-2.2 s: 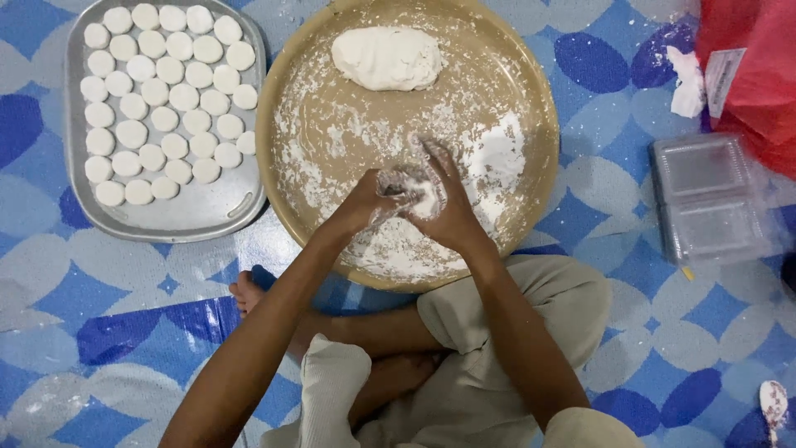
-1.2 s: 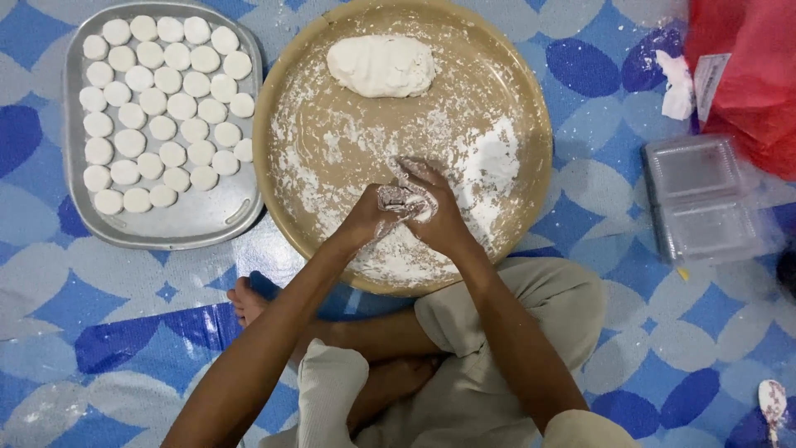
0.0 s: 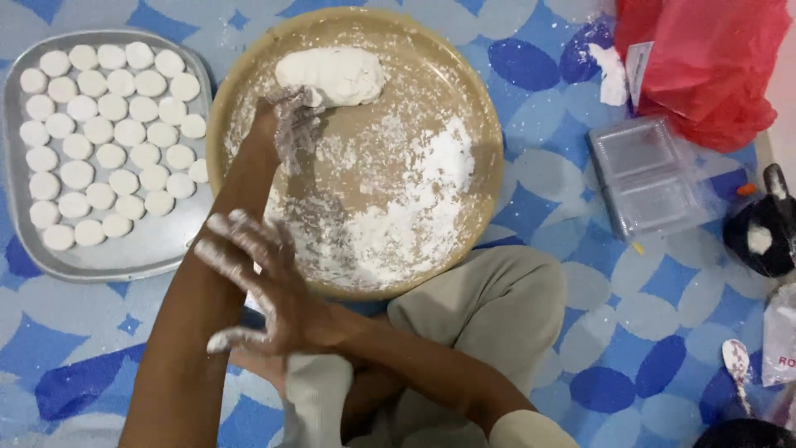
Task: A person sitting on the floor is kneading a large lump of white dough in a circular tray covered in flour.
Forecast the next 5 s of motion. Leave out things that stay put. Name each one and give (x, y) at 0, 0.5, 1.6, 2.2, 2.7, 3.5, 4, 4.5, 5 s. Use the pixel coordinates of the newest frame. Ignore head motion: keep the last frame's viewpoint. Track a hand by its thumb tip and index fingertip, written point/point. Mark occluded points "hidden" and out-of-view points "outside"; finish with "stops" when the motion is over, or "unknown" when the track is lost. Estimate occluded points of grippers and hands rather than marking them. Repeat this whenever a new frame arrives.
small piece of white dough: (307, 97) (303, 82) (376, 200) (367, 198) (375, 197) (378, 194) (385, 188) (379, 184) (383, 190)
left hand: (296, 96)/(307, 94) (298, 84)/(298, 77) (373, 218)/(362, 191) (351, 217)/(359, 197) (367, 207)/(356, 188) (367, 206)/(361, 183) (365, 208)/(368, 196) (368, 207)/(368, 185) (370, 197)/(355, 175)
right hand: (213, 352)/(204, 252) (240, 358)/(223, 246) (361, 215)/(364, 163) (359, 221)/(361, 151) (356, 205)/(363, 158) (365, 209)/(360, 162) (369, 200)/(370, 163) (371, 199)/(369, 160) (372, 200)/(370, 154)

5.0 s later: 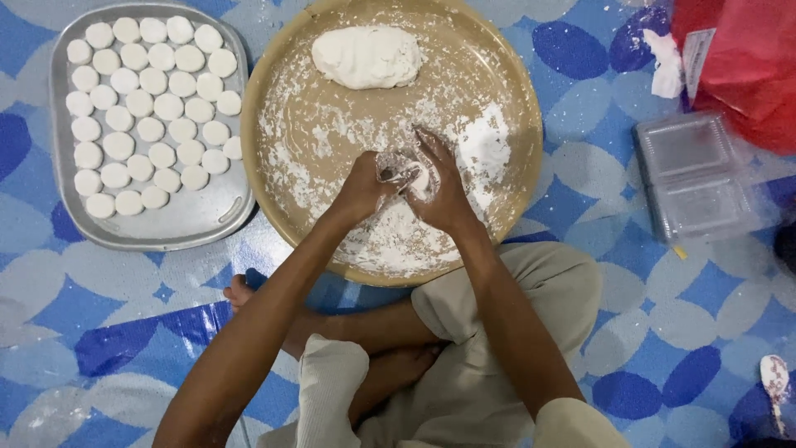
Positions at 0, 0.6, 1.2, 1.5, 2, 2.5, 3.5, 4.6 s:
small piece of white dough: (419, 179) (421, 178) (420, 173) (418, 174) (410, 166) (409, 164) (403, 156) hidden
left hand: (405, 186)/(390, 161) (405, 188)/(394, 165) (395, 186)/(384, 163) (396, 183)/(385, 159) (396, 185)/(393, 167) (395, 191)/(396, 174) (370, 212)/(361, 169) (396, 188)/(412, 152)
right hand: (407, 189)/(408, 140) (405, 189)/(409, 134) (401, 184)/(408, 147) (401, 183)/(407, 147) (402, 183)/(408, 144) (404, 184)/(408, 146) (411, 190)/(418, 164) (429, 173)/(447, 149)

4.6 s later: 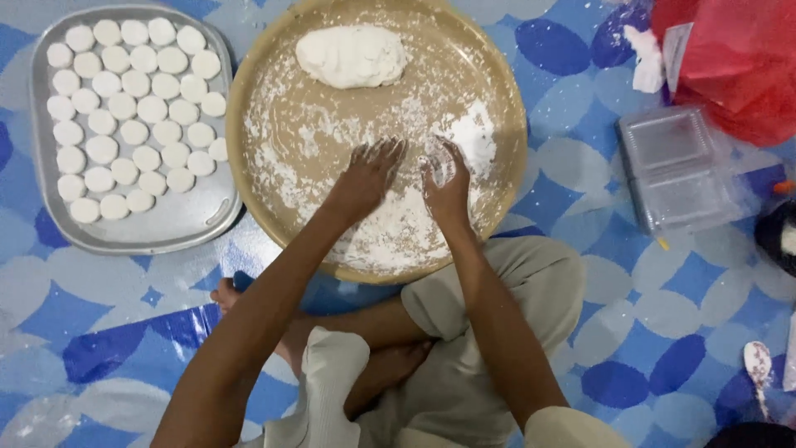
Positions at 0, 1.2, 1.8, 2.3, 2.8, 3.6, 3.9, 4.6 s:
left hand: (387, 180)/(402, 145) (354, 209)/(365, 174) (349, 204)/(354, 169) (350, 202)/(355, 172) (353, 205)/(362, 179) (359, 204)/(370, 181) (359, 206)/(363, 178) (357, 211)/(366, 175)
right hand: (420, 164)/(437, 141) (387, 188)/(396, 163) (385, 191)/(393, 168) (381, 194)/(385, 178) (384, 193)/(389, 177) (384, 188)/(383, 176) (387, 190)/(386, 175) (391, 185)/(396, 164)

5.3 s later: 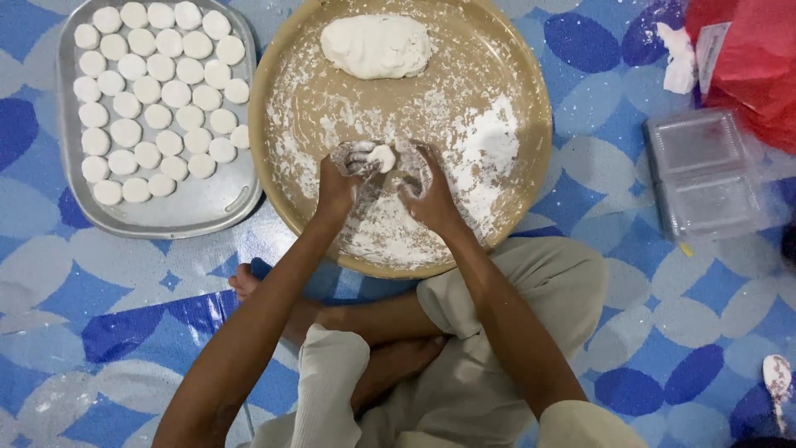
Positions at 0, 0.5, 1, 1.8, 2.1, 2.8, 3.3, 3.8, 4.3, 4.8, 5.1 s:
small piece of white dough: (382, 158) (410, 183) (452, 157) (462, 146) (462, 145) (460, 144) (460, 148) (460, 151) (465, 151) (459, 145) (461, 142)
left hand: (372, 177)/(366, 152) (401, 184)/(397, 169) (364, 190)/(346, 166) (378, 233)/(365, 199) (370, 234)/(363, 203) stops
right hand: (401, 188)/(416, 147) (390, 197)/(406, 147) (439, 157)/(445, 142) (476, 133)/(459, 137) (482, 136)/(475, 126) (477, 122)/(456, 128) (508, 150)/(487, 150) (467, 147)/(470, 133) (505, 147)/(472, 133) (469, 135)/(459, 142) (514, 140)/(494, 149)

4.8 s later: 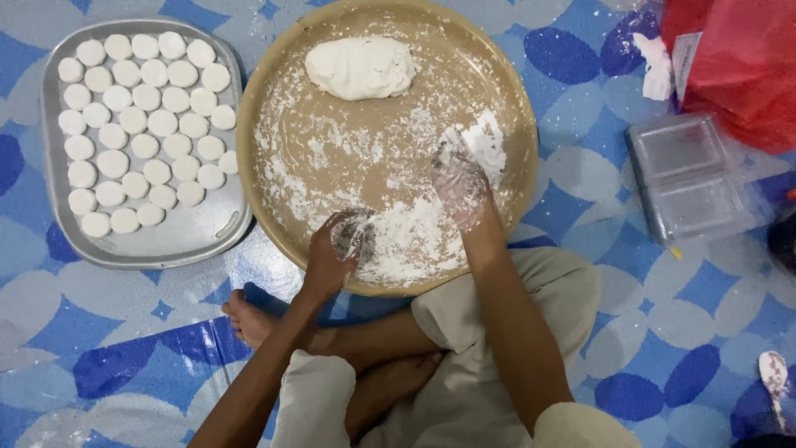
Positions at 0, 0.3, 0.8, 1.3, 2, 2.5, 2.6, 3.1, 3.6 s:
small piece of white dough: (444, 158) (445, 155) (447, 151) (441, 159) (448, 167) (447, 169) (443, 164) (419, 182) (394, 158)
left hand: (359, 252)/(346, 220) (357, 254)/(347, 223) (360, 251)/(352, 220) (359, 255)/(352, 218) (358, 258)/(349, 212) (360, 258)/(348, 206) (365, 257)/(354, 204) (411, 212)/(406, 171) (366, 161)/(365, 162)
right hand: (453, 148)/(444, 155) (498, 150)/(478, 160) (464, 145)/(454, 137) (468, 151)/(453, 142) (473, 139)/(464, 146) (468, 152)/(457, 135) (453, 161)/(458, 132) (445, 165)/(437, 133) (408, 183)/(434, 148)

